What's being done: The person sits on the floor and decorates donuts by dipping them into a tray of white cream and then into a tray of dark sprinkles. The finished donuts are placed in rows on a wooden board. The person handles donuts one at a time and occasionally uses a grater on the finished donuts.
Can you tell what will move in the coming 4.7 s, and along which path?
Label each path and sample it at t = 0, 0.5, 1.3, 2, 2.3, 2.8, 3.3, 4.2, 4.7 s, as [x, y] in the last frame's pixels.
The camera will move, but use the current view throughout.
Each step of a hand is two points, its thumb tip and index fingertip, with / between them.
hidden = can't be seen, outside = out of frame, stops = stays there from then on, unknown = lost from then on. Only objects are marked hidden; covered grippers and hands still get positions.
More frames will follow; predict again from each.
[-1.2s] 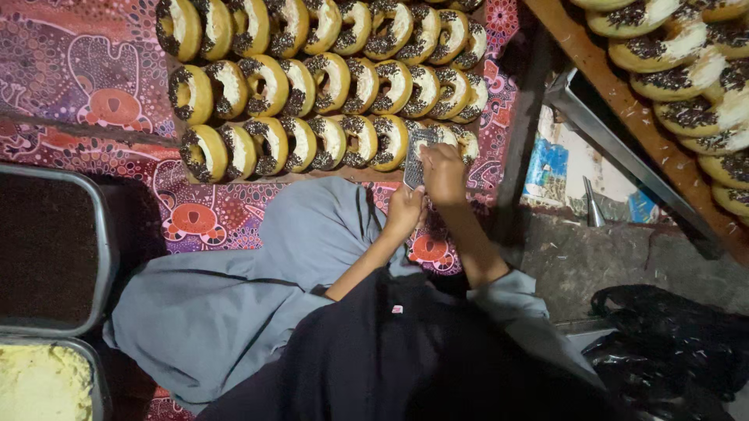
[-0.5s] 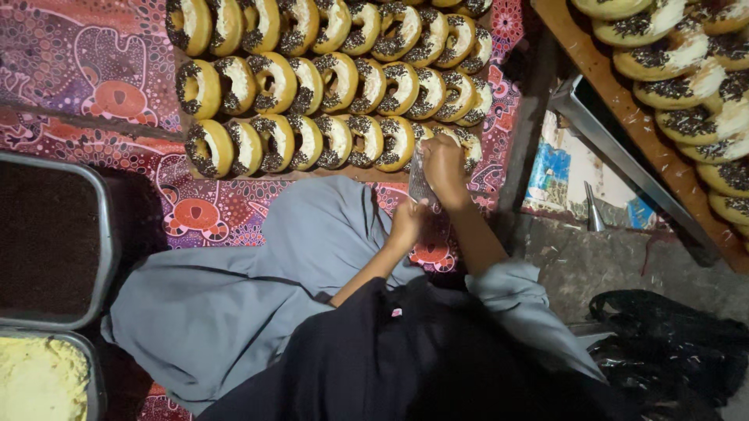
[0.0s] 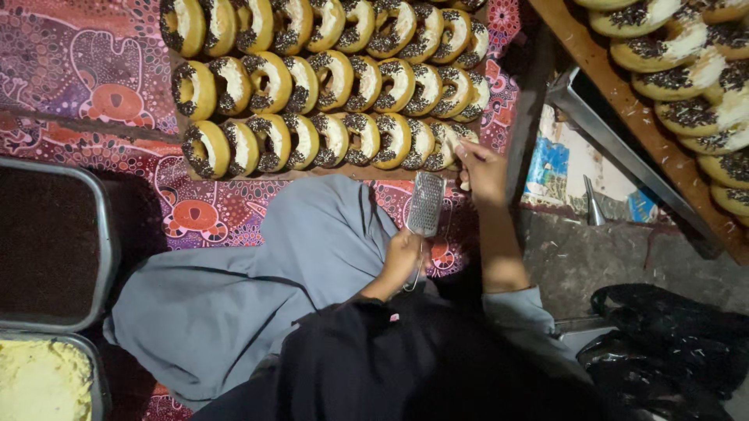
small metal hand grater: [424, 213] [400, 161] [412, 199] [403, 171] [398, 167] [399, 171] [408, 222] [396, 219] [399, 229]
pale piece of cheese: [455, 145] [402, 142] [405, 134] [408, 141] [400, 146] [399, 144] [416, 132] [467, 194] [456, 239]
left hand: [420, 231]/[426, 239] [404, 177]/[409, 199] [414, 222]/[413, 229] [403, 188]/[404, 199] [404, 184]/[407, 197] [405, 190]/[407, 205] [403, 244]/[408, 258] [394, 234]/[396, 250] [397, 244]/[398, 264]
right hand: [459, 149]/[459, 142] [405, 149]/[404, 142] [406, 136]/[404, 130] [414, 149]/[412, 141] [402, 150]/[400, 146] [406, 146]/[401, 141] [420, 136]/[418, 131] [480, 195]/[468, 198] [477, 213]/[459, 222]

